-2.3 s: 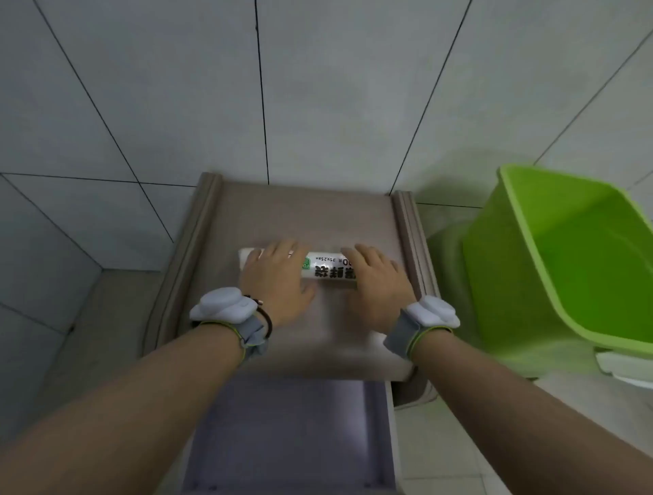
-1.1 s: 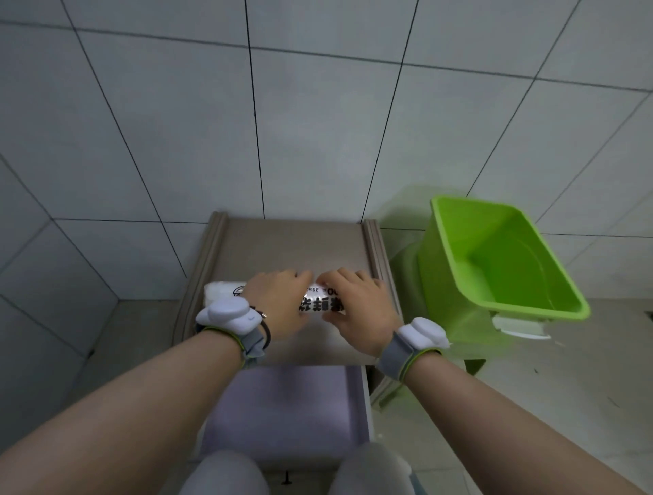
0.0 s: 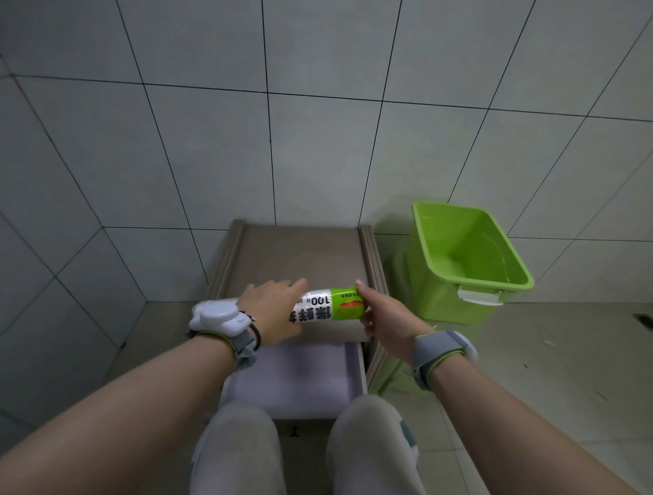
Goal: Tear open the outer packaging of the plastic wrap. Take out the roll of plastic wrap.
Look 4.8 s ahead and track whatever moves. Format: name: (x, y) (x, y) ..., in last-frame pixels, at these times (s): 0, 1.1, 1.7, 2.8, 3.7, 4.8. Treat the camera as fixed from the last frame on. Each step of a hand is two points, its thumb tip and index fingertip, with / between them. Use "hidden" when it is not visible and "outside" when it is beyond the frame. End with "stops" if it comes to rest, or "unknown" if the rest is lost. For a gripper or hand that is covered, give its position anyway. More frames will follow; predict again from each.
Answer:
roll of clear plastic wrap: (281, 307) (288, 307) (272, 319) (267, 327) (293, 306) (255, 314)
green and clear printed wrapper: (300, 307) (309, 303) (288, 315) (284, 306) (279, 307) (250, 315)
left hand: (298, 324)/(298, 296) (303, 324)/(301, 298) (285, 337)/(283, 313) (299, 321)/(283, 309) (331, 330)/(310, 288) (278, 328)/(267, 306)
right hand: (351, 283)/(354, 308) (381, 265)/(395, 275) (361, 297)/(347, 299) (359, 308)/(348, 308) (349, 287)/(358, 297) (355, 290)/(356, 288)

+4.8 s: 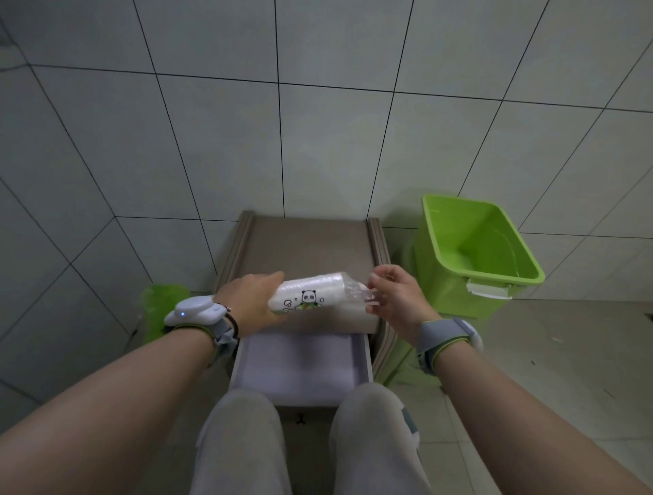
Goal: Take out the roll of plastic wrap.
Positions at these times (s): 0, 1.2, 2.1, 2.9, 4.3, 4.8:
roll of clear plastic wrap: (265, 301) (270, 319) (275, 330) (269, 323) (308, 353) (310, 366)
green and clear printed wrapper: (260, 302) (268, 320) (269, 332) (266, 327) (293, 368) (294, 385)
left hand: (288, 315)/(277, 294) (292, 336)/(287, 316) (286, 350)/(286, 332) (284, 337)/(283, 331) (329, 361)/(327, 371) (334, 363)/(336, 383)
right hand: (364, 280)/(365, 278) (357, 298)/(344, 286) (353, 299)/(354, 307) (352, 288)/(346, 288) (372, 286)/(362, 296) (366, 285)/(352, 294)

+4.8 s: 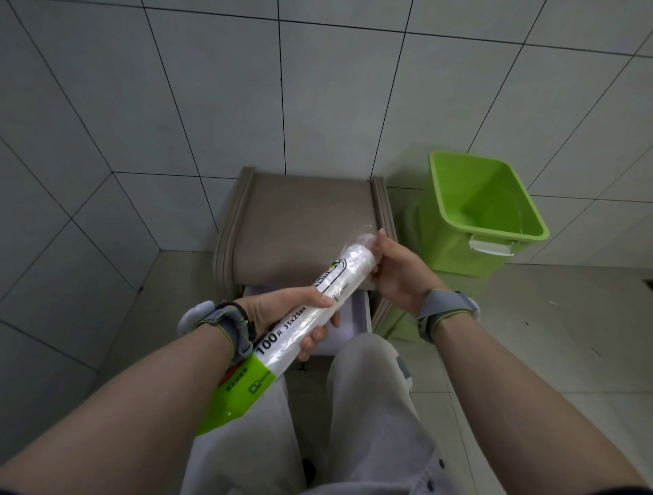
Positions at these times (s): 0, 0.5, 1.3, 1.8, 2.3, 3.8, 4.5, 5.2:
roll of clear plastic wrap: (311, 311) (311, 318) (323, 286) (331, 273) (334, 278) (357, 293) (372, 295) (377, 299)
green and clear printed wrapper: (296, 329) (294, 336) (316, 317) (329, 309) (331, 307) (323, 319) (315, 325) (313, 318)
left hand: (335, 307)/(337, 326) (333, 316)/(335, 334) (337, 269)/(322, 273) (333, 259)/(318, 269) (320, 252)/(316, 266) (310, 259)/(304, 269) (289, 259)/(286, 264) (277, 265)/(277, 270)
right hand: (368, 236)/(354, 245) (365, 259)/(370, 265) (341, 256)/(312, 273) (337, 246)/(329, 254) (344, 246)/(332, 257) (338, 269)/(358, 262) (345, 272)/(372, 268) (351, 281)/(363, 282)

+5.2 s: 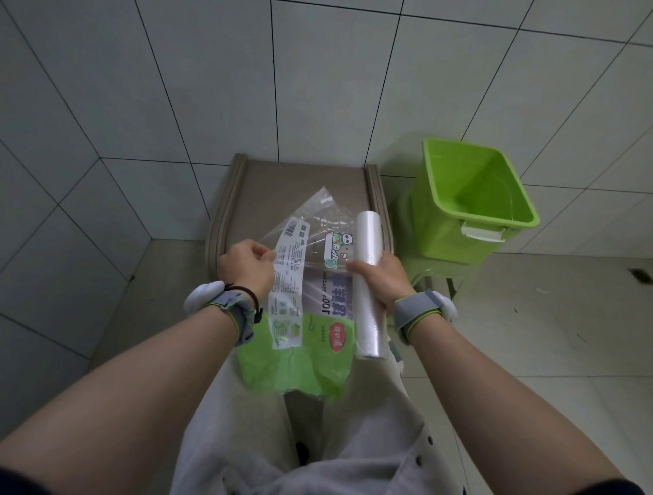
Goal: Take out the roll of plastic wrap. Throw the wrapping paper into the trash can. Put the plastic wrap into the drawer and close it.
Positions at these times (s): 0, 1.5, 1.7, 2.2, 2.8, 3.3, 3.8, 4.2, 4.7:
roll of clear plastic wrap: (369, 283) (524, 230) (559, 218) (537, 192) (530, 190) (529, 204) (485, 181) (387, 196) (312, 221)
green and clear printed wrapper: (306, 301) (449, 232) (499, 184) (484, 171) (481, 198) (484, 201) (449, 203) stops
left hand: (270, 249)/(270, 254) (462, 161)/(451, 162) (493, 118)/(500, 107) (448, 146)/(445, 132) (485, 181)/(474, 183) (482, 184)/(461, 203) (437, 167)/(422, 187) (392, 199)/(378, 211) (298, 245)/(292, 222)
right hand: (344, 265)/(356, 266) (505, 218)/(523, 211) (540, 204)/(560, 199) (524, 178)/(529, 181) (517, 177)/(522, 181) (515, 191)/(520, 192) (465, 165)/(476, 164) (383, 172)/(390, 182) (356, 205)/(373, 178)

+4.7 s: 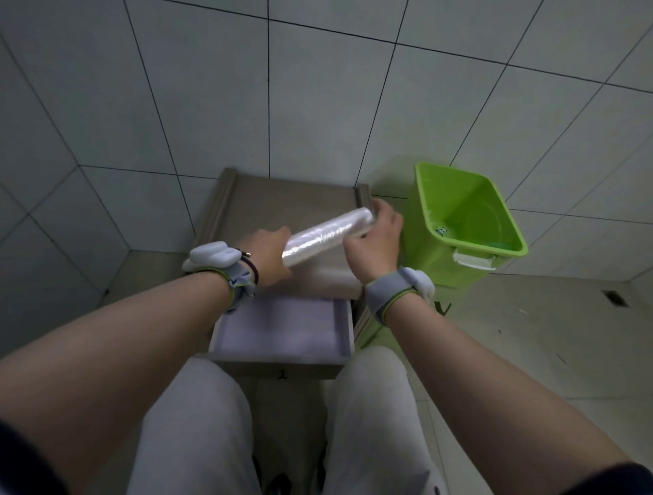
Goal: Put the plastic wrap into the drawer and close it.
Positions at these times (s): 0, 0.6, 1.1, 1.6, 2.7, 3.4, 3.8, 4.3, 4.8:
roll of clear plastic wrap: (306, 245) (295, 295) (294, 319) (292, 329) (288, 331) (289, 322) (289, 322) (289, 322) hidden
lavender-lined nightstand drawer: (284, 331) (284, 331) (284, 331) (284, 331) (284, 331) (285, 329) (286, 321) (287, 310) (289, 315)
left hand: (291, 270)/(284, 246) (277, 311)/(276, 290) (274, 327)/(278, 312) (272, 333)/(278, 322) (281, 333)/(261, 326) (278, 328)/(272, 341) (269, 308)/(265, 333) (272, 272)/(270, 296) (276, 266)/(275, 284)
right hand: (352, 231)/(370, 203) (307, 307)/(307, 285) (306, 327)/(307, 307) (304, 339)/(303, 324) (302, 325)/(310, 331) (319, 331)/(321, 346) (324, 312)/(320, 332) (327, 280)/(320, 302) (321, 271)/(320, 288)

